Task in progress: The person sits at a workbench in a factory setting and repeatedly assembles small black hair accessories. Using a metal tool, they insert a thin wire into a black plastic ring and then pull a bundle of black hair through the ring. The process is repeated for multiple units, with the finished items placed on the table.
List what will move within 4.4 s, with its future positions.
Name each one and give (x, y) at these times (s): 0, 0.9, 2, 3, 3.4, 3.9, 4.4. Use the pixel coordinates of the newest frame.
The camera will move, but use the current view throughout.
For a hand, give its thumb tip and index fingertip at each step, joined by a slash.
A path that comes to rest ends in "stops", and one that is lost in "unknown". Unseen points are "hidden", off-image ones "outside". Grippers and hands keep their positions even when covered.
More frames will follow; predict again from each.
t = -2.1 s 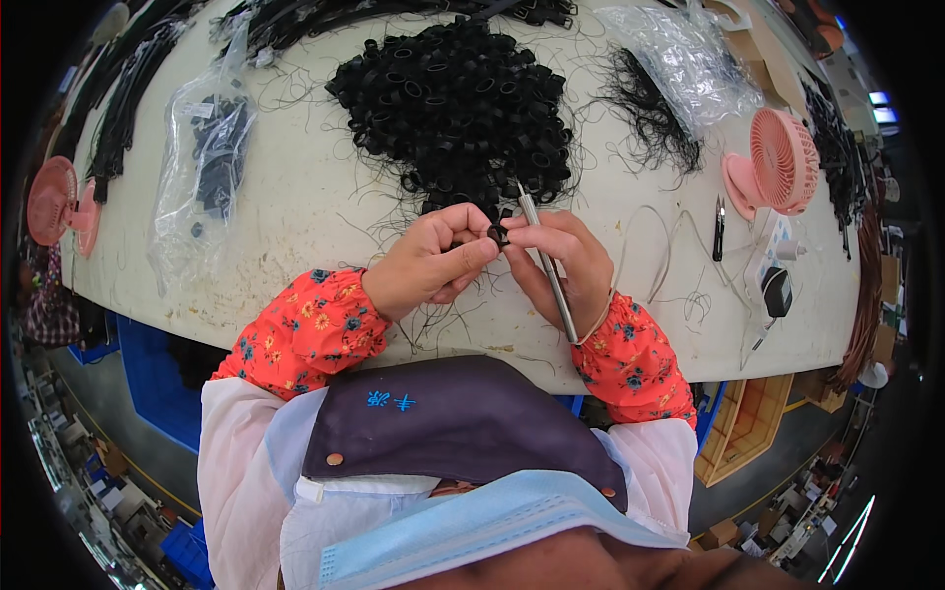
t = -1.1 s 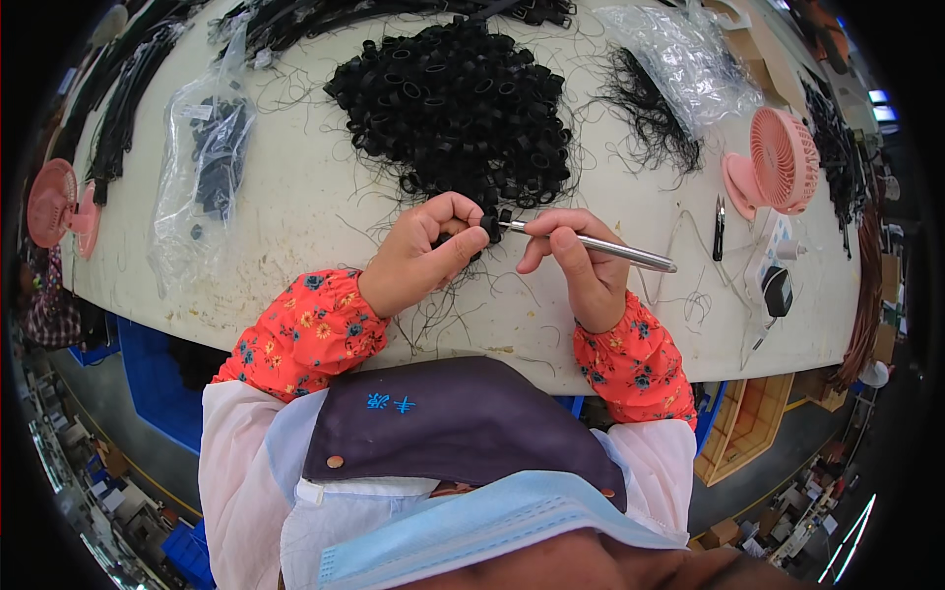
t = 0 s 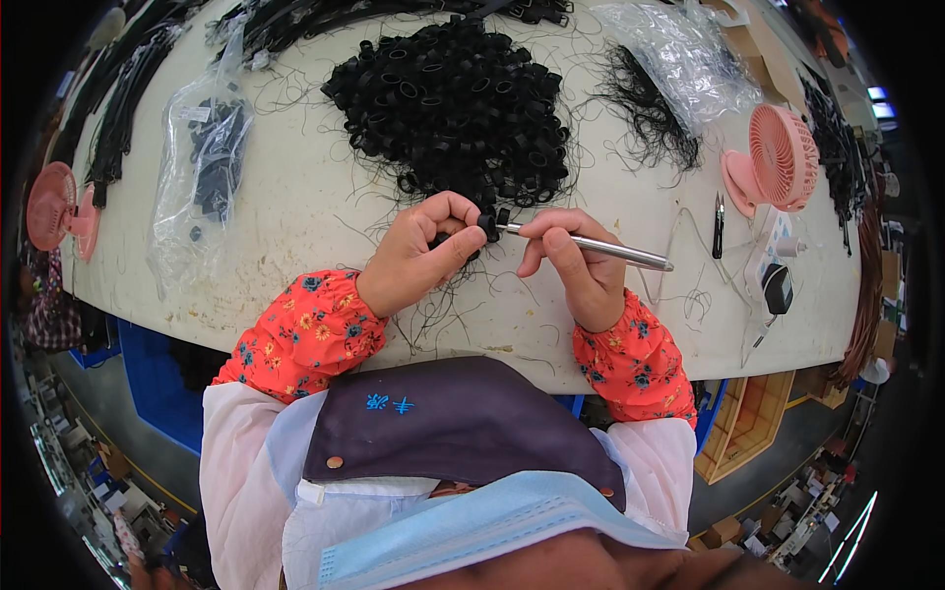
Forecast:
silver pen-shaped metal tool: (588, 243) (577, 237) (559, 240) (546, 236) (545, 251) (528, 260) (533, 251)
small black ring: (489, 229) (527, 217) hidden hidden hidden hidden hidden
left hand: (480, 234)/(477, 227) (435, 198)/(455, 173) (457, 260)/(461, 246) (440, 219)/(450, 214) (423, 183)/(448, 187) (457, 229)/(470, 211) (453, 230)/(458, 227)
right hand: (555, 235)/(527, 229) (528, 231)/(543, 203) (534, 221)/(520, 208) (508, 234)/(518, 211) (517, 241)/(521, 232) (498, 259)/(501, 247) (496, 254)/(506, 233)

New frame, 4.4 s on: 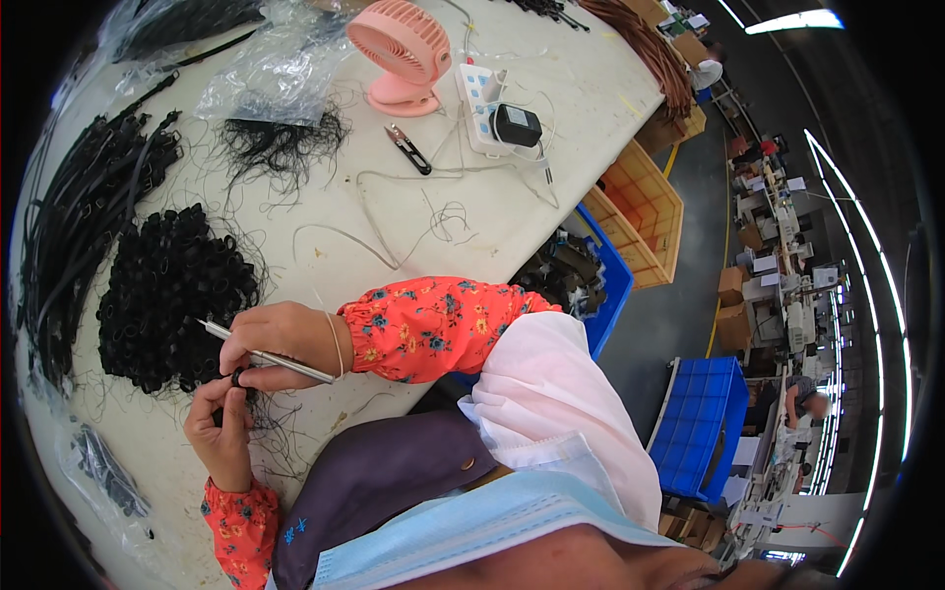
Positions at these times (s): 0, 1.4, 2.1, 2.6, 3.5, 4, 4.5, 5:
silver pen-shaped metal tool: (267, 354) (252, 344) (248, 347) (250, 339) (253, 347) (258, 349) (274, 323) (277, 335)
small black ring: (239, 379) hidden hidden hidden hidden hidden (238, 349) (249, 358)
left hand: (232, 387)/(234, 380) (213, 360)/(215, 357) (204, 358)/(208, 352) (205, 358)/(207, 354) (211, 365)/(215, 361) (216, 367)/(219, 361) (184, 366)/(186, 349) (248, 377)/(239, 350)
right hand: (252, 381)/(235, 368) (241, 367)/(230, 361) (234, 369)/(225, 361) (233, 367)/(225, 356) (240, 373)/(230, 362) (244, 374)/(233, 364) (248, 347)/(233, 336) (257, 353)/(234, 345)

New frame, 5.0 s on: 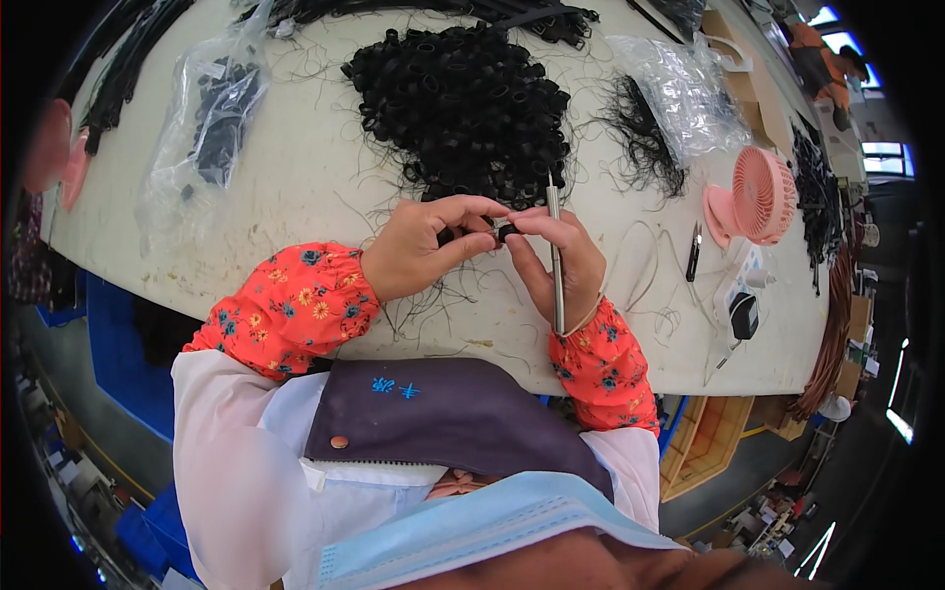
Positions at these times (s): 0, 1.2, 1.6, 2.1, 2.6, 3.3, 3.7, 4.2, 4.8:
silver pen-shaped metal tool: (557, 254) (564, 256) (551, 253) (553, 251) (537, 263) (549, 250) (545, 258) (528, 266) (543, 259)
small black ring: (505, 232) (481, 234) (497, 234) (494, 229) (494, 236) (496, 240) (505, 230) (491, 232) (492, 238)
left hand: (480, 237)/(497, 214) (480, 219)/(481, 219) (484, 237)/(483, 235) (482, 234)/(480, 232) (480, 237)/(479, 234) (485, 236)/(488, 236) (468, 203)/(483, 196) (481, 235)/(486, 231) (479, 229)/(484, 223)
right hand: (514, 236)/(526, 217) (518, 240)/(527, 224) (512, 236)/(519, 223) (513, 233)/(521, 221) (509, 246)/(509, 233) (509, 242)/(513, 220) (517, 238)/(518, 221) (506, 245)/(502, 234) (503, 245)/(512, 231)

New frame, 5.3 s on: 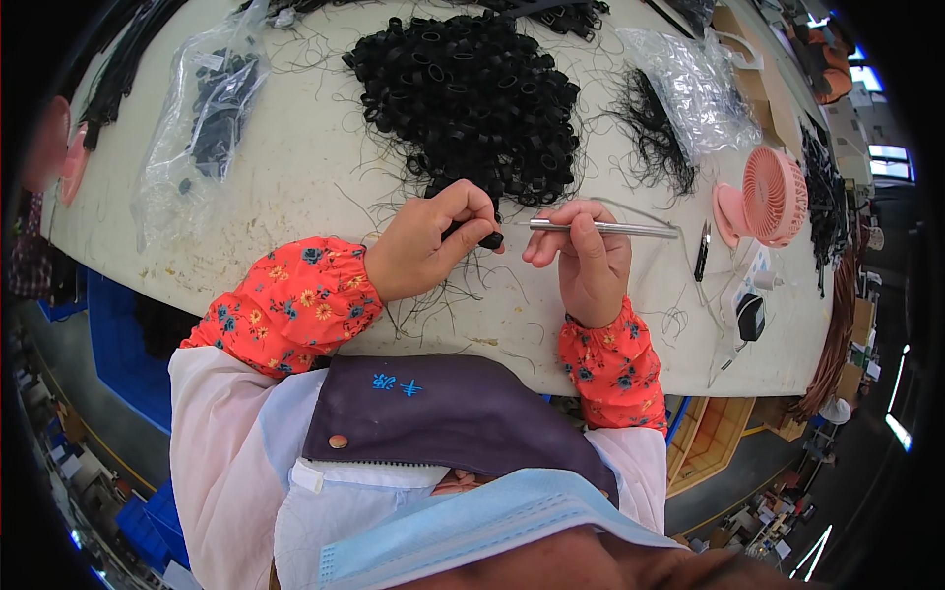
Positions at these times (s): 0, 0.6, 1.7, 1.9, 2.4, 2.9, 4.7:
silver pen-shaped metal tool: (598, 227) (585, 230) (545, 263) (544, 266) (539, 268) (585, 239) (577, 234)
left hand: (480, 225)/(483, 223) (479, 227)/(484, 224) (485, 214)/(492, 207) (487, 220)/(501, 208) (489, 224)/(494, 223) (485, 222)/(485, 222) (485, 222)/(485, 222)
right hand: (585, 219)/(554, 215) (571, 222)/(537, 228) (517, 242)/(526, 222) (519, 239)/(527, 224) (512, 243)/(517, 232) (539, 228)/(538, 208) (556, 228)/(523, 227)

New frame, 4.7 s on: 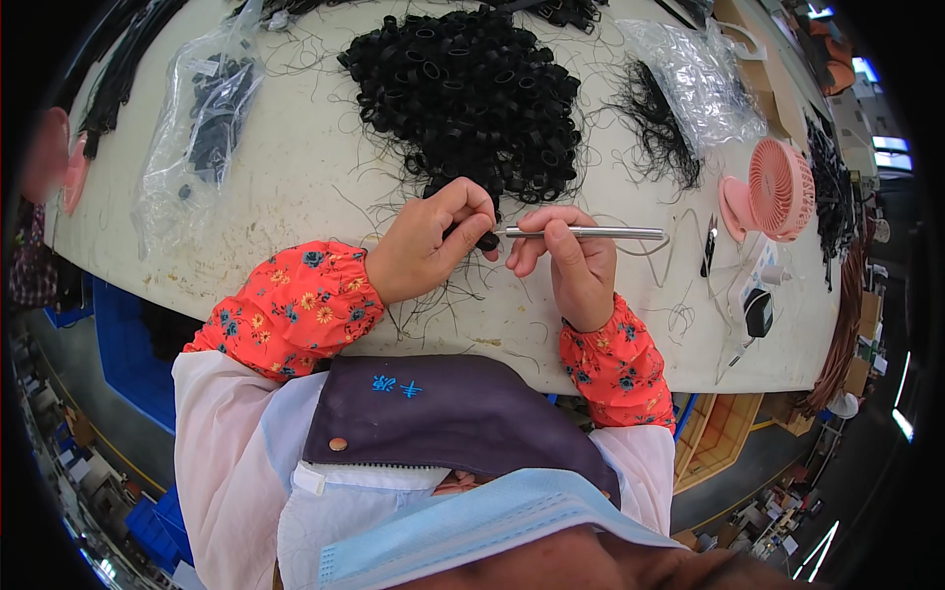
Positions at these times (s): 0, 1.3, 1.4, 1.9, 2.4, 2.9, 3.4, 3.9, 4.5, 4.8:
silver pen-shaped metal tool: (580, 232) (575, 230) (566, 233) (599, 233) (586, 243) (583, 240) (570, 240) (564, 246) (558, 244) (603, 242)
small black ring: (487, 240) (520, 216) (511, 223) (493, 208) (490, 211) (490, 211) (494, 214) (522, 219) (507, 226) (495, 210)
handful of black rings: hidden (443, 221) (449, 228) hidden hidden hidden (439, 221) (425, 203) (449, 224) (440, 214)
left hand: (486, 221)/(486, 220) (485, 211)/(497, 201) (494, 223)/(500, 215) (476, 193)/(484, 199) (481, 196)/(481, 202) (480, 199)/(482, 204) (482, 217)/(485, 211) (467, 195)/(477, 167) (497, 226)/(497, 228) (487, 212)/(486, 207)
right hand: (558, 226)/(525, 225) (534, 227)/(547, 195) (525, 232)/(535, 202) (578, 222)/(554, 205) (559, 231)/(534, 220) (556, 228)/(529, 218) (537, 227)/(532, 206) (521, 236)/(535, 210) (520, 244)/(529, 210) (578, 230)/(553, 215)

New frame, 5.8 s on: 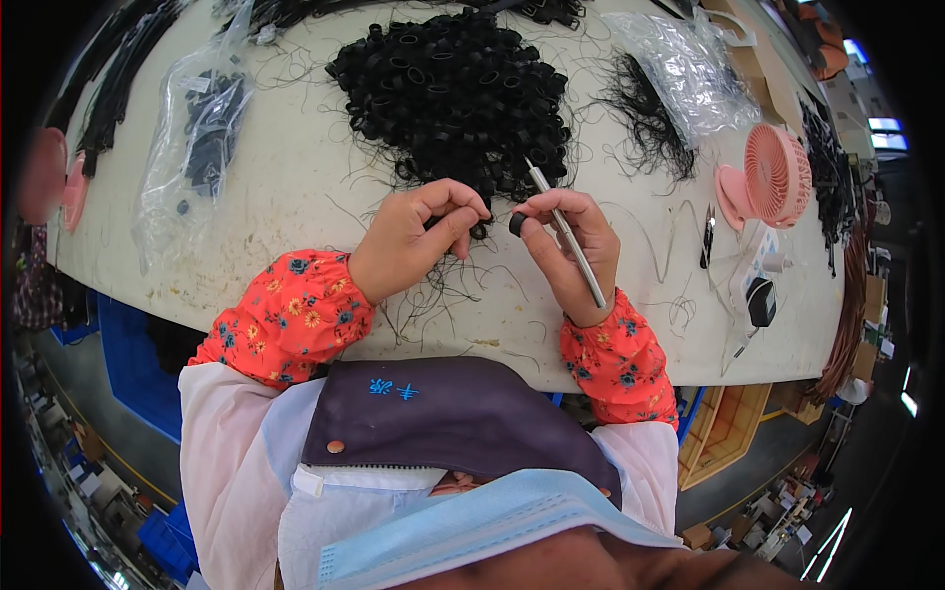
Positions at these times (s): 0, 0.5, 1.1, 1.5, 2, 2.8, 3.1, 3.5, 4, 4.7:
silver pen-shaped metal tool: (567, 235) (567, 240) (562, 238) (553, 240) (591, 243) (590, 242) (555, 233) (580, 233) (565, 242) (567, 243)
small black ring: (518, 224) (521, 222) (515, 227) (502, 234) (491, 215) (495, 222) (496, 225) (534, 214) hidden hidden
handful of black rings: (433, 223) (444, 236) (446, 240) (441, 237) (429, 227) (433, 231) (435, 233) (405, 204) (425, 264) (174, 206)
left hand: (469, 216)/(479, 212) (487, 231)/(497, 211) (491, 243)/(485, 234) (488, 242)/(486, 232) (475, 224)/(473, 217) unknown
right hand: (529, 226)/(536, 201) (529, 224)/(541, 204) (521, 229)/(534, 205) (515, 236)/(522, 208) (566, 228)/(537, 221) (562, 230)/(538, 220) (521, 230)/(524, 204) (538, 222)/(553, 200) (536, 229)/(536, 211) (542, 225)/(538, 213)

